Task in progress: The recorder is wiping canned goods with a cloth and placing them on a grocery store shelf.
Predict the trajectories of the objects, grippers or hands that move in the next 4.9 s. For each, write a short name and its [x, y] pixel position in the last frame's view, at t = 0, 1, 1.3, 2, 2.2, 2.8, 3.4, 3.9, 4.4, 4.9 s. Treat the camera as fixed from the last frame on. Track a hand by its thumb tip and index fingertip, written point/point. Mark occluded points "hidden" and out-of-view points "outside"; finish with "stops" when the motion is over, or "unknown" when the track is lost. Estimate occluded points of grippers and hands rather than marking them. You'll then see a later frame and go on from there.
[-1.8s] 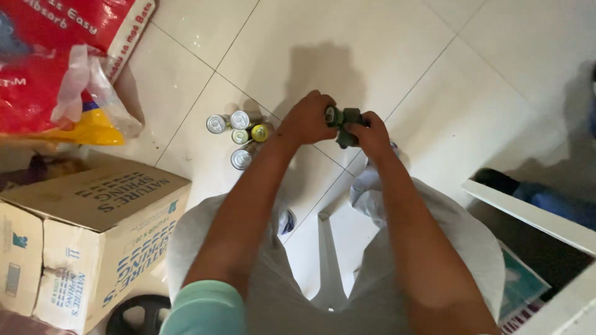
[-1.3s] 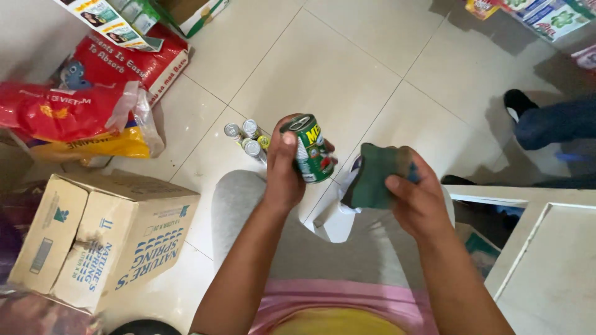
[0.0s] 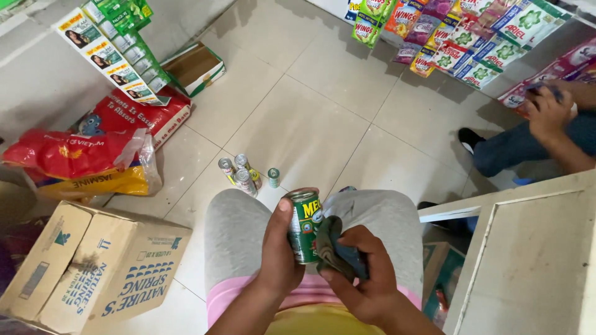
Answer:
green Mega sardine can: [306, 226] [320, 224] [312, 222] [274, 222] [278, 226] [286, 234] [293, 228] [292, 224] [281, 232] [293, 237]
dark green cloth: [335, 249] [343, 239] [333, 231] [285, 224] [283, 227] [296, 232] [308, 226] [307, 224] [296, 234] [305, 238]
left hand: [281, 202]/[312, 195] [327, 223]/[319, 190] [325, 216]/[310, 190] [279, 213]/[269, 194] [262, 218]/[270, 198] [275, 222]/[279, 204] [271, 211]/[289, 192] [266, 208]/[285, 187] [254, 219]/[275, 196] [266, 221]/[286, 202]
right hand: [328, 275]/[344, 245] [352, 233]/[362, 213] [357, 224]/[370, 195] [274, 241]/[278, 187] [276, 239]/[275, 189] [289, 244]/[293, 195] [300, 240]/[318, 183] [300, 241]/[314, 186] [292, 253]/[306, 195] [297, 251]/[307, 197]

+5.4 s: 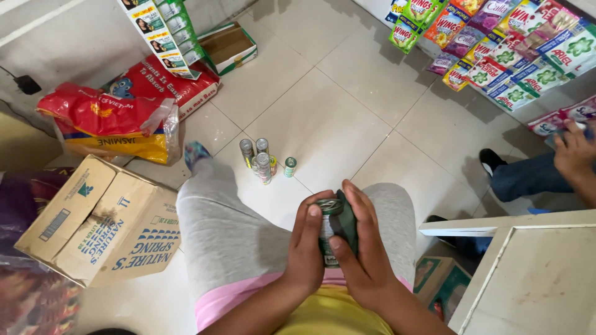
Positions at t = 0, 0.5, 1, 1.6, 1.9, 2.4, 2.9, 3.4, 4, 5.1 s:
green Mega sardine can: [332, 232] [321, 230] [310, 225] [322, 230] [329, 236] [328, 230] [321, 228] [318, 232] stops
dark green cloth: [346, 227] [334, 219] [326, 238] [334, 237] [342, 227] [340, 232] [333, 237] [328, 236] [326, 237] [329, 241]
left hand: [312, 209]/[330, 197] [304, 214]/[322, 198] [285, 202]/[308, 190] [298, 205]/[320, 194] [314, 212]/[330, 202] [307, 201]/[330, 195] [303, 200]/[325, 194] [297, 201]/[324, 196] [294, 203]/[321, 197] [296, 206]/[322, 199]
right hand: [333, 238]/[347, 190] [325, 231]/[336, 184] [321, 246]/[327, 197] [319, 243]/[336, 190] [329, 231]/[344, 180] [330, 233]/[343, 184] [325, 237]/[331, 192] [318, 238]/[319, 194] [317, 240]/[317, 197] [320, 245]/[319, 200]

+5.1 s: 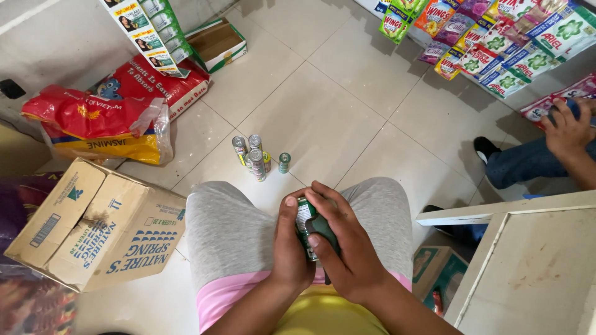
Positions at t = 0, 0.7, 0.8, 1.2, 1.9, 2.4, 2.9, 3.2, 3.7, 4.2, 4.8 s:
green Mega sardine can: [311, 229] [311, 228] [311, 228] [311, 228] [328, 234] [316, 226] [341, 248] [318, 230] [329, 242] [313, 226] [307, 221]
dark green cloth: [322, 234] [321, 232] [321, 232] [321, 232] [339, 224] [332, 228] [352, 216] [337, 231] [346, 226] [330, 234] [329, 233]
left hand: [288, 200]/[314, 191] [286, 200]/[312, 191] [286, 200]/[312, 191] [286, 201]/[311, 192] [312, 210]/[323, 201] [303, 203]/[314, 192] [333, 220]/[336, 209] [308, 208]/[314, 194] [323, 221]/[324, 203] [299, 205]/[306, 191] [297, 205]/[300, 190]
right hand: [313, 237]/[310, 192] [312, 238]/[308, 193] [312, 238]/[308, 192] [311, 237]/[308, 192] [330, 222]/[329, 184] [325, 232]/[333, 183] [343, 222]/[345, 175] [331, 235]/[335, 185] [337, 231]/[338, 185] [325, 242]/[332, 193] [326, 247]/[339, 195]

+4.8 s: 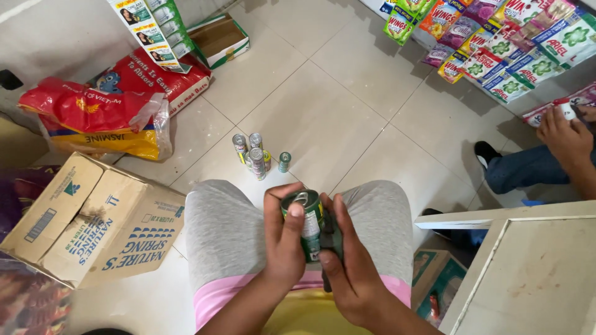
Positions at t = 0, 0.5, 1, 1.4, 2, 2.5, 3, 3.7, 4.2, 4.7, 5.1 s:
green Mega sardine can: [307, 225] [331, 242] [323, 238] [327, 239] [327, 245] stops
dark green cloth: [330, 238] [351, 239] [340, 242] [344, 239] [345, 250] [342, 250] stops
left hand: [298, 209]/[301, 193] [328, 224]/[328, 206] [303, 208]/[323, 203] [311, 208]/[325, 203] [319, 216]/[327, 210] stops
right hand: [327, 252]/[341, 199] [339, 245]/[368, 190] [342, 249]/[341, 193] [328, 247]/[343, 190] [339, 243]/[329, 207] [336, 242]/[326, 205] [333, 242]/[323, 205] [331, 243]/[322, 208] stops

